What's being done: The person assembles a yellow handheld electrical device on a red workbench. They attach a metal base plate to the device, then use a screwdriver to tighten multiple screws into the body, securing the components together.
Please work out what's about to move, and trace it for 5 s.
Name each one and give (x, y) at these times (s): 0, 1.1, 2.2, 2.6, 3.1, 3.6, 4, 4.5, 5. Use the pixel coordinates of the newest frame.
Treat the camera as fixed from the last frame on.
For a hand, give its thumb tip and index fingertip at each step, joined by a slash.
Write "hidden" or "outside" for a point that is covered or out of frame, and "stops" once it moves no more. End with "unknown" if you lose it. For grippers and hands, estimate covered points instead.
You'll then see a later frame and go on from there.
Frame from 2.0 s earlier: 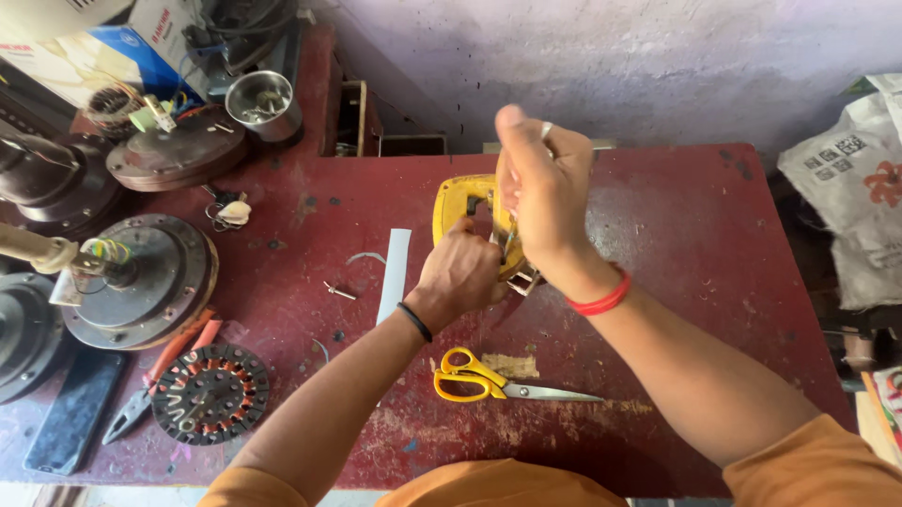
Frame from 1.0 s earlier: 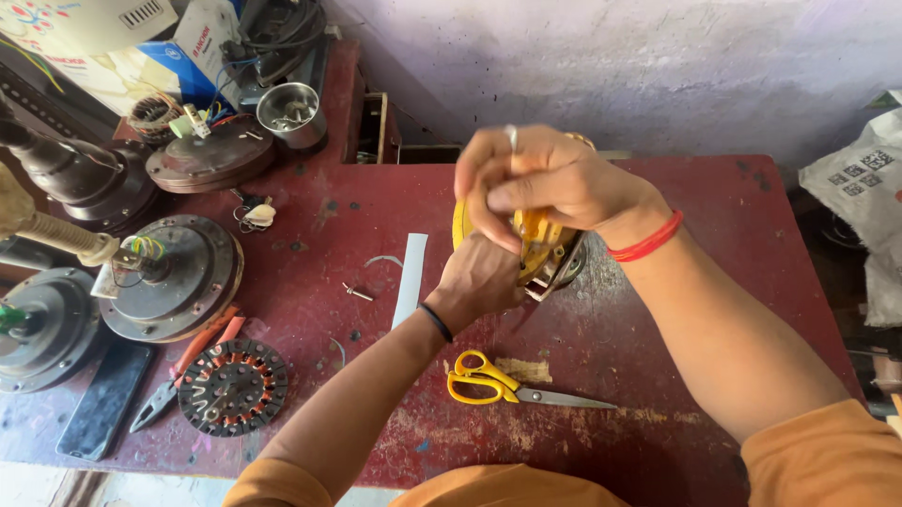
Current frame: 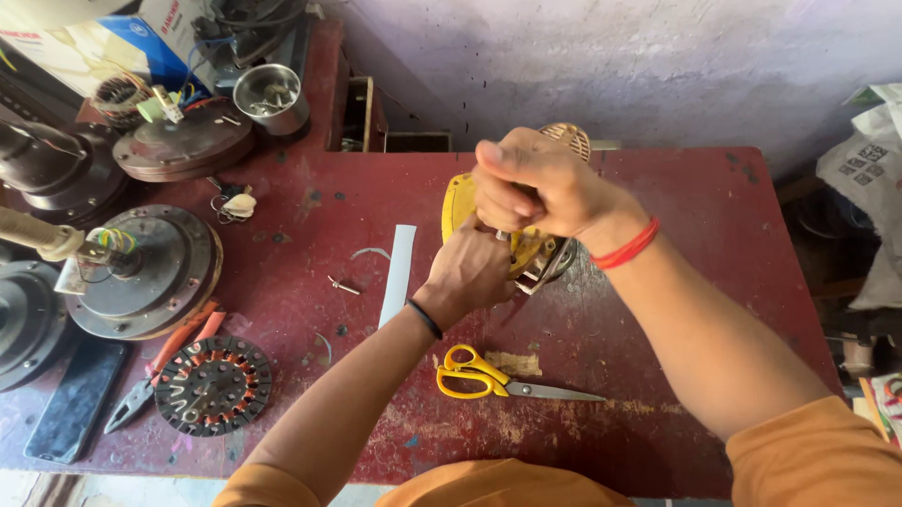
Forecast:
yellow handheld electric cutter: (510, 223) (507, 212) (492, 204) (499, 214) (499, 216) (513, 225) (504, 220) (513, 229) (510, 212)
yellow-handled screwdriver: (513, 232) (538, 227) (536, 217) (536, 213) (521, 243) (528, 248) (526, 242) (544, 229) (536, 241)
right hand: (482, 139)/(528, 202) (553, 123)/(571, 185) (536, 159)/(518, 220) (533, 175)/(520, 198) (527, 131)/(546, 185) (505, 223)/(537, 251) (510, 145)/(543, 198) (525, 197)/(547, 226) (574, 108)/(568, 184)

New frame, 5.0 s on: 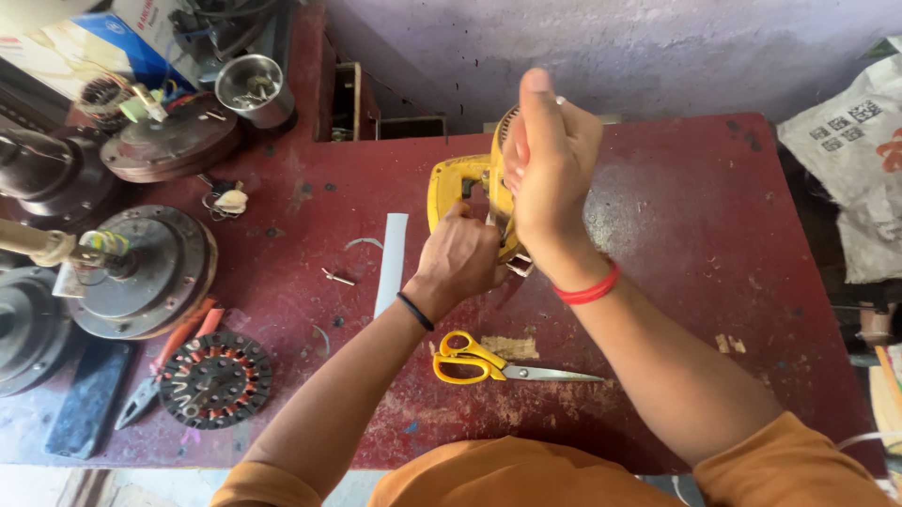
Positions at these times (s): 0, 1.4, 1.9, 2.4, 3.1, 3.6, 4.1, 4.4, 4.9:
yellow-handled screwdriver: (512, 218) (507, 216) (498, 207) (499, 205) (485, 206) (494, 211) (493, 209) (495, 209) (501, 210)
left hand: (499, 260)/(481, 256) (497, 274)/(481, 250) (492, 266)/(465, 253) (492, 265)/(470, 254) (490, 261)/(463, 250) (502, 271)/(471, 253) stops
right hand: (542, 77)/(542, 158) (501, 85)/(504, 148) (479, 142)/(477, 164) (473, 161)/(458, 193) (424, 142)/(442, 174) (494, 70)/(504, 136) (452, 122)/(507, 163) (476, 107)/(506, 167) (463, 115)/(504, 167)

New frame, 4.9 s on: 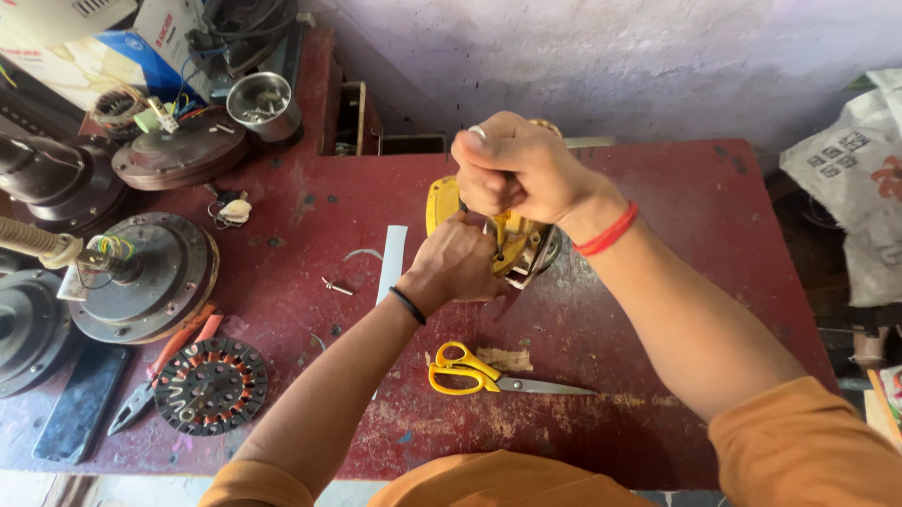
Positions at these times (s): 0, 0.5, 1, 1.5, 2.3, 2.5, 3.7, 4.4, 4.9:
yellow handheld electric cutter: (496, 220) (495, 212) (498, 215) (497, 215) (502, 213) (494, 212) (489, 216) (490, 202) (495, 232)
yellow-handled screwdriver: (500, 221) (505, 207) (499, 203) (526, 207) (496, 250) (498, 228) (481, 227) (516, 238) (638, 329)
left hand: (496, 283)/(472, 269) (498, 274)/(474, 266) (505, 278)/(484, 254) (503, 283)/(477, 268) (492, 269)/(468, 265) (492, 272)/(471, 265) (490, 276)/(471, 268) (492, 274)/(478, 253) outside
right hand: (466, 131)/(504, 180) (457, 128)/(498, 166) (484, 132)/(511, 207) (485, 139)/(505, 190) (439, 187)/(487, 211) (482, 165)/(499, 187) (460, 135)/(472, 189) (587, 128)/(583, 192) (576, 302)/(589, 299)

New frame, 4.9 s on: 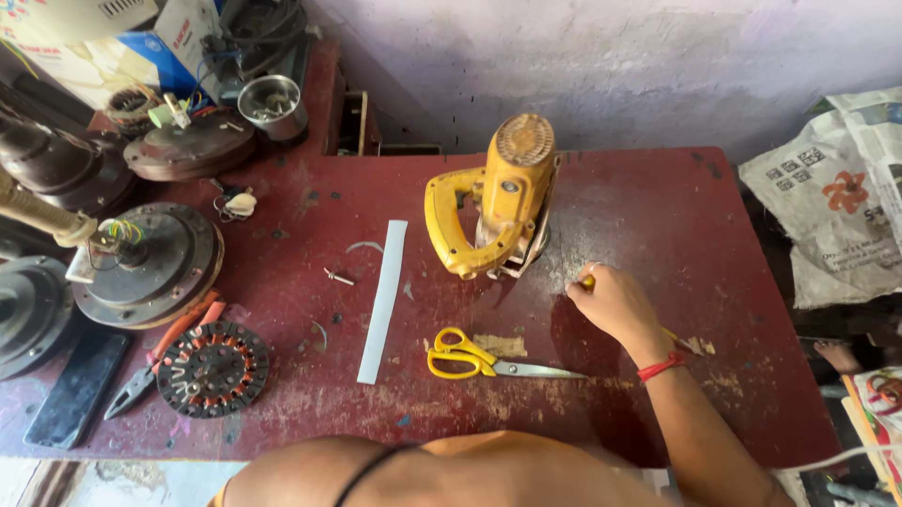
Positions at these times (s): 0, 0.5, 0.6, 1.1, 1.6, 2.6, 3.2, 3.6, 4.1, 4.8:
yellow handheld electric cutter: (499, 200) (499, 200) (499, 200) (505, 198) (505, 199) (496, 196) (499, 200) (500, 199) (497, 202) (478, 198)
yellow-handled screwdriver: (630, 307) (617, 309) (617, 309) (617, 309) (617, 309) (592, 173) (573, 183) (571, 183) (577, 199) (559, 177)
right hand: (571, 286)/(584, 284) (559, 261)/(562, 265) (548, 253)/(552, 257) (557, 237)/(562, 229) (582, 276)/(585, 259) (597, 171)/(649, 115) (569, 183)/(615, 124) (581, 185)/(604, 125) (586, 187)/(613, 151) (560, 150)/(586, 115)

